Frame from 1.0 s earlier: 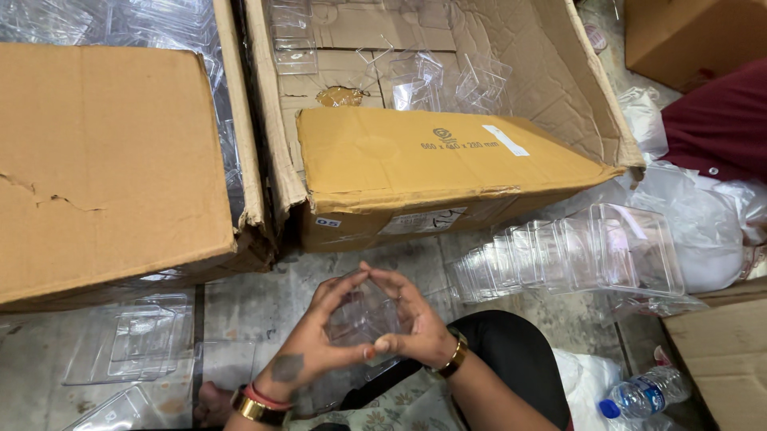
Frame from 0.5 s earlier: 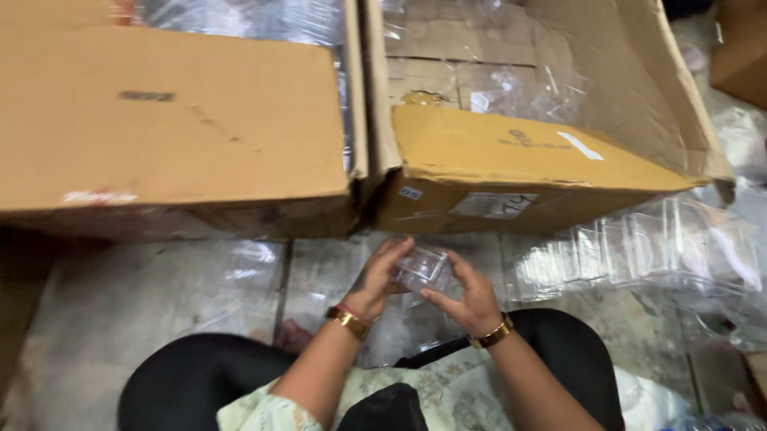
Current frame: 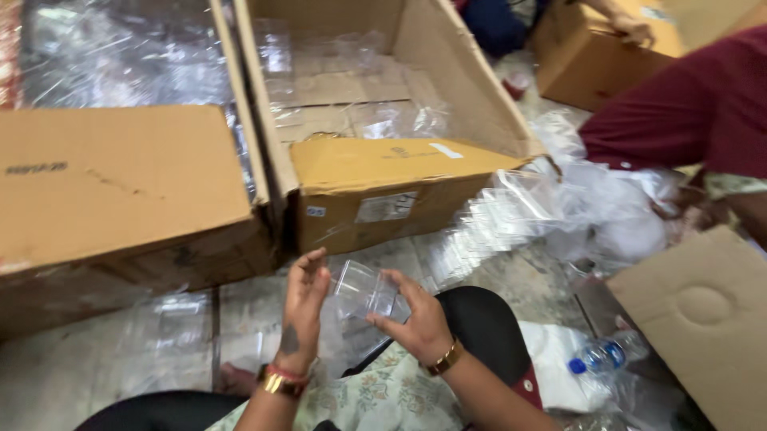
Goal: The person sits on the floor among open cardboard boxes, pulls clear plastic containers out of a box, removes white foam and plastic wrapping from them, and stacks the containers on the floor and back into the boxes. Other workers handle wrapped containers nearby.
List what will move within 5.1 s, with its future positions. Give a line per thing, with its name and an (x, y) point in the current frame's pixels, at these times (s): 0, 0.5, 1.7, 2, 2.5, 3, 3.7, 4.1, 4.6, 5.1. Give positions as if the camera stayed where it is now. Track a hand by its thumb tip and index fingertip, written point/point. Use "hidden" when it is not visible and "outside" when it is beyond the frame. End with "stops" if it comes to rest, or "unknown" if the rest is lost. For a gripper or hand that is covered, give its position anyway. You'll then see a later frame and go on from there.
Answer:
clear plastic container: (366, 291) (384, 322) (408, 298) (405, 302) (407, 304) (404, 306) (377, 305) (369, 300) (378, 325) (542, 296)
left hand: (333, 273)/(331, 253) (383, 362)/(365, 295) (399, 331)/(375, 262) (401, 339)/(373, 270) (402, 343)/(376, 276) (400, 345)/(385, 282) (363, 300)/(357, 270) (356, 292)/(346, 265) (371, 303)/(368, 297) (318, 280)/(307, 254)
right hand: (371, 322)/(388, 273) (398, 355)/(433, 288) (430, 336)/(426, 272) (427, 341)/(420, 277) (428, 346)/(424, 280) (431, 343)/(421, 281) (373, 360)/(397, 287) (371, 352)/(398, 295) (394, 352)/(393, 308) (553, 308)/(552, 308)

